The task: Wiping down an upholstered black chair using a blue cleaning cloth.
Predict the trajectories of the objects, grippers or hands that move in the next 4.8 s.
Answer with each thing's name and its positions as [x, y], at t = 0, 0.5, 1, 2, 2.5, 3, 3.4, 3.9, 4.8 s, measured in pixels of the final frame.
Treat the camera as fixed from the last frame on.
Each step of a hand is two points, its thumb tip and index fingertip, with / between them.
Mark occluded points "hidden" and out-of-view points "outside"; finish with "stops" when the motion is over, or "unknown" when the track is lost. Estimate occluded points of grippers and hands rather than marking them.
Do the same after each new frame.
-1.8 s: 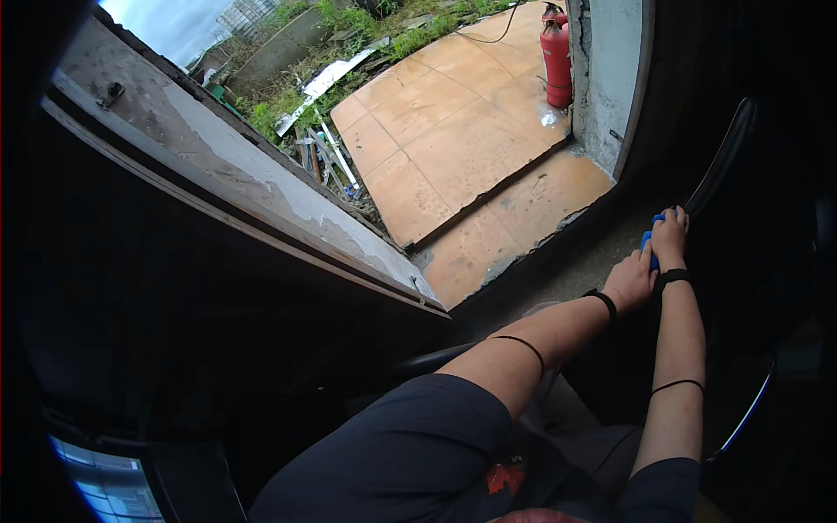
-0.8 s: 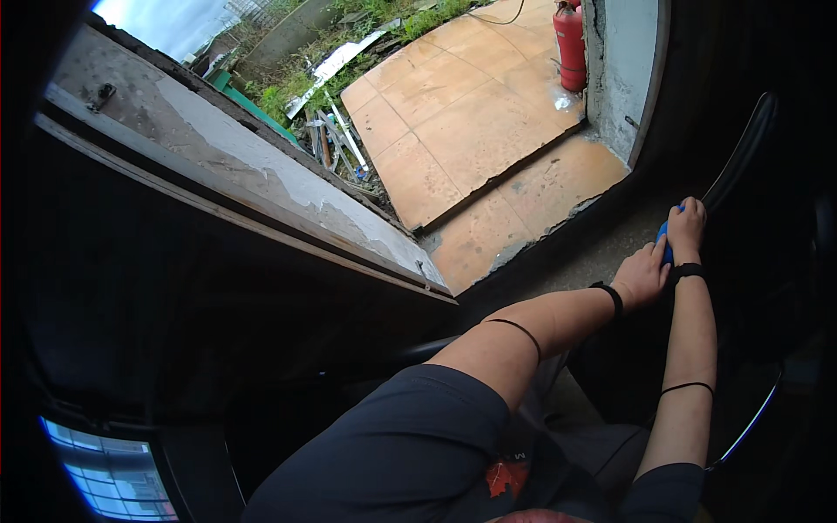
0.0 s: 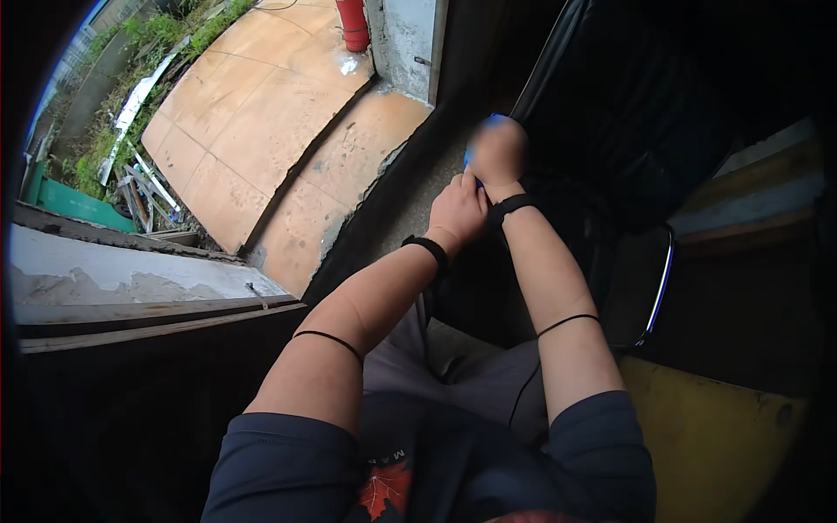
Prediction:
blue cleaning cloth: [475, 149] [474, 163] [458, 167] [484, 154] [480, 153] [475, 147] [479, 149] [481, 144] [480, 178]
right hand: [484, 134]/[486, 133] [480, 129]/[482, 129] [465, 144]/[471, 152] [488, 158]/[502, 155] [483, 130]/[494, 117] [473, 149]/[472, 151] [475, 152]/[479, 132] [481, 133]/[494, 110] [477, 135]/[477, 131]

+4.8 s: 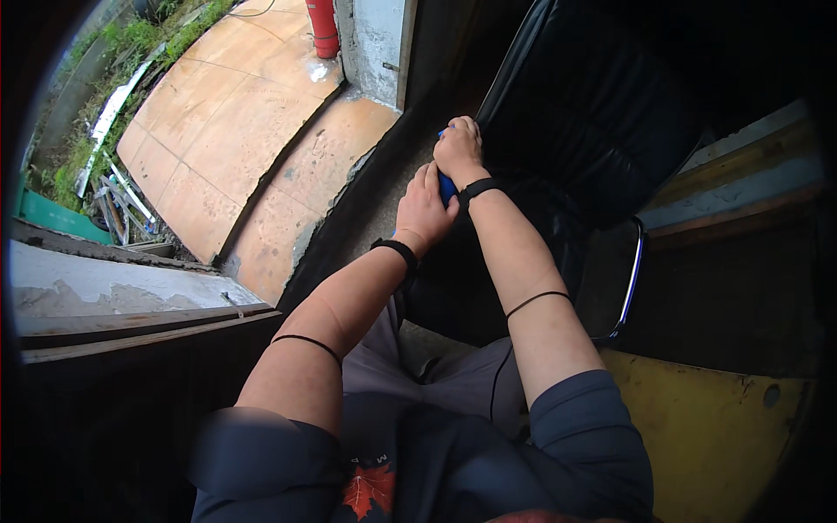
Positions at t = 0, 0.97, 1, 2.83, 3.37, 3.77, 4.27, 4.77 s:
blue cleaning cloth: [446, 180] [443, 171] [444, 172] [452, 135] [445, 143] [447, 146] [447, 138] [442, 131]
left hand: [454, 196]/[433, 161] [452, 197]/[436, 163] [452, 197]/[436, 163] [459, 177]/[448, 164] [460, 176]/[445, 159] [449, 194]/[438, 184] [457, 179]/[440, 158] [459, 178]/[436, 169]
right hand: [443, 138]/[443, 135] [450, 128]/[451, 121] [449, 129]/[451, 122] [456, 130]/[460, 120] [450, 132]/[454, 130] [444, 154]/[444, 149] [456, 134]/[454, 121] [444, 139]/[471, 116]

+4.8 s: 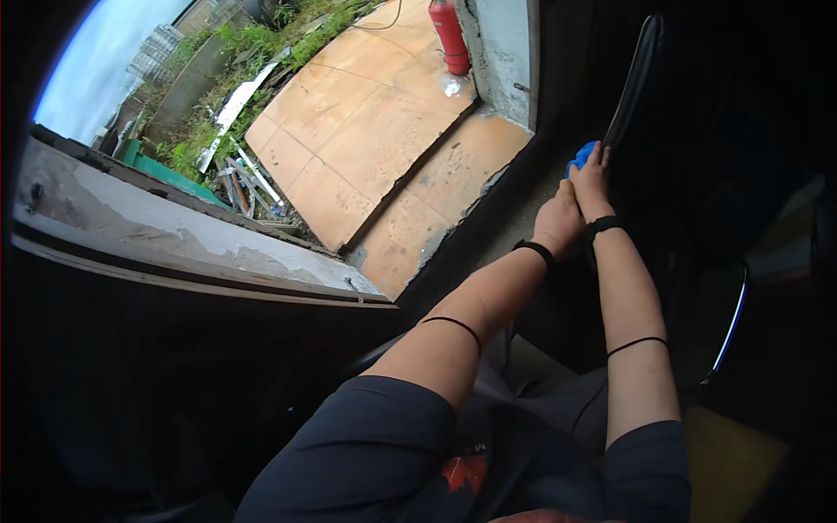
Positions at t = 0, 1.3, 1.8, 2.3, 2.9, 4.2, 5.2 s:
blue cleaning cloth: [582, 157] [579, 190] [584, 190] [582, 193] [584, 186] [574, 201] [579, 193]
left hand: [595, 204]/[575, 194] [587, 223]/[571, 193] [586, 227]/[568, 191] [585, 227]/[571, 192] [587, 230]/[576, 189] [584, 224]/[569, 210] [587, 226]/[572, 197]
right hand: [583, 166]/[608, 145] [579, 203]/[597, 187] [582, 185]/[605, 161] [588, 196]/[596, 178] [595, 158]/[597, 152] [577, 200]/[574, 192] [585, 193]/[597, 174]

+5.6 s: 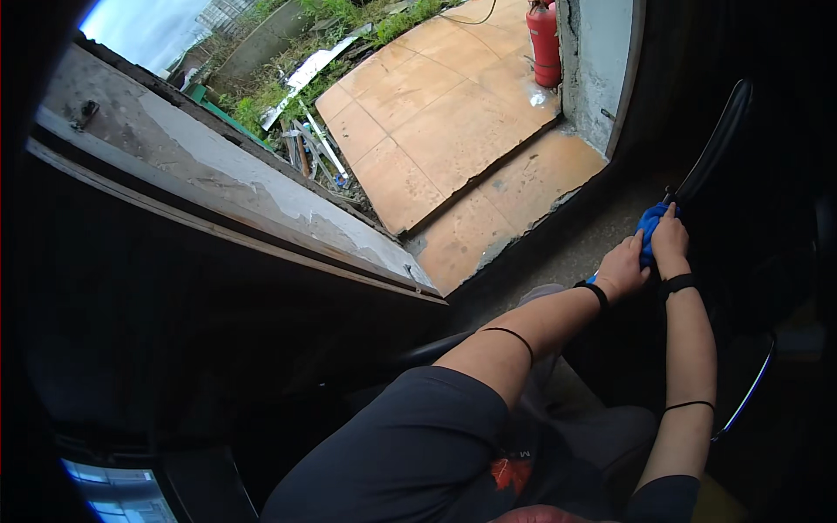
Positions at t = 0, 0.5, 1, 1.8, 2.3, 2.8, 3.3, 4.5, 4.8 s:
right hand: [663, 220]/[674, 202] [655, 231]/[672, 211] [664, 217]/[671, 208] [642, 231]/[642, 229] [656, 203]/[654, 204] [643, 226]/[641, 223] [649, 211]/[648, 209] [651, 234]/[665, 233] [657, 231]/[664, 226]

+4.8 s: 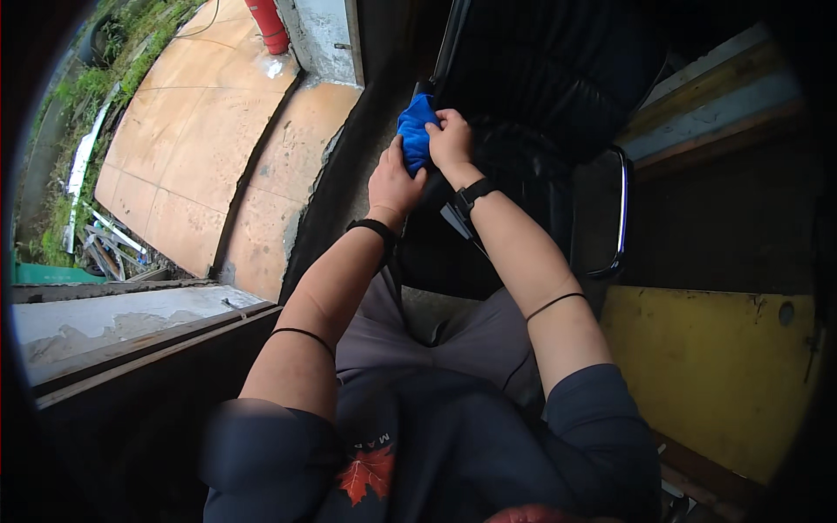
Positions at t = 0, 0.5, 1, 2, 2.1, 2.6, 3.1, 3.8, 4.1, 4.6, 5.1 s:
blue cleaning cloth: [416, 131] [416, 126] [419, 133] [422, 128] [419, 129] [403, 173] [409, 161] [416, 135] [416, 159] [424, 123] [428, 93]
left hand: [421, 168]/[397, 135] [425, 172]/[403, 135] [425, 170]/[404, 135] [420, 167]/[401, 130] [418, 165]/[401, 132] [393, 207]/[384, 182] [414, 187]/[401, 149] [422, 147]/[391, 126] [420, 181]/[399, 159] [424, 145]/[410, 136] [430, 116]/[418, 112]
right hand: [426, 125]/[432, 116] [435, 105]/[443, 110] [430, 132]/[433, 131] [451, 186]/[452, 177] [430, 207]/[434, 191] [412, 232]/[419, 215] [420, 219]/[427, 193] [433, 176]/[438, 160] [414, 167]/[430, 136] [417, 126]/[439, 97] [419, 97]/[441, 71]

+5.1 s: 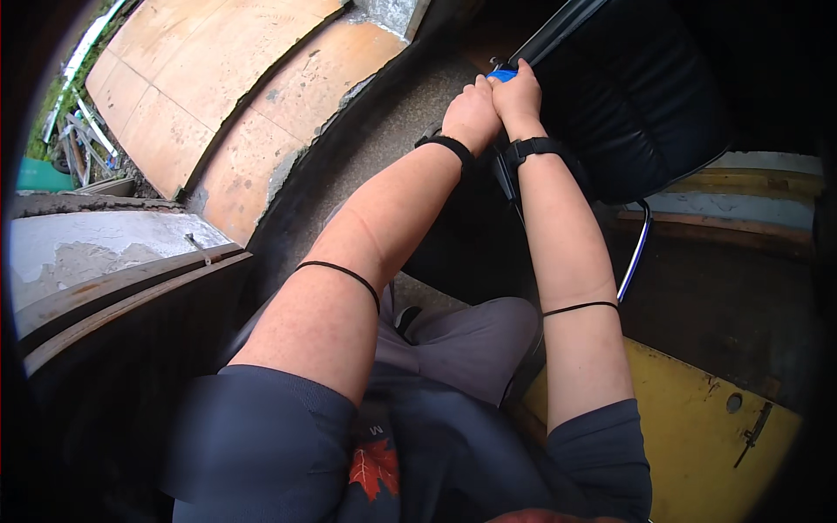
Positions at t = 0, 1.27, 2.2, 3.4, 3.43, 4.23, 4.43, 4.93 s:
blue cleaning cloth: [502, 77] [438, 174] [483, 101] [485, 94] [484, 94] [493, 66] [499, 71] [481, 93]
left hand: [497, 102]/[483, 92] [418, 209]/[406, 201] [480, 133]/[463, 110] [465, 156]/[450, 125] [462, 159]/[447, 128] [485, 122]/[470, 111] [498, 119]/[480, 107] [480, 150]/[461, 112]
right hand: [492, 78]/[523, 61] [426, 179]/[459, 182] [489, 102]/[498, 102] [468, 108]/[469, 100] [465, 112]/[467, 103] [484, 80]/[489, 57] [493, 78]/[510, 52] [458, 100]/[500, 79]

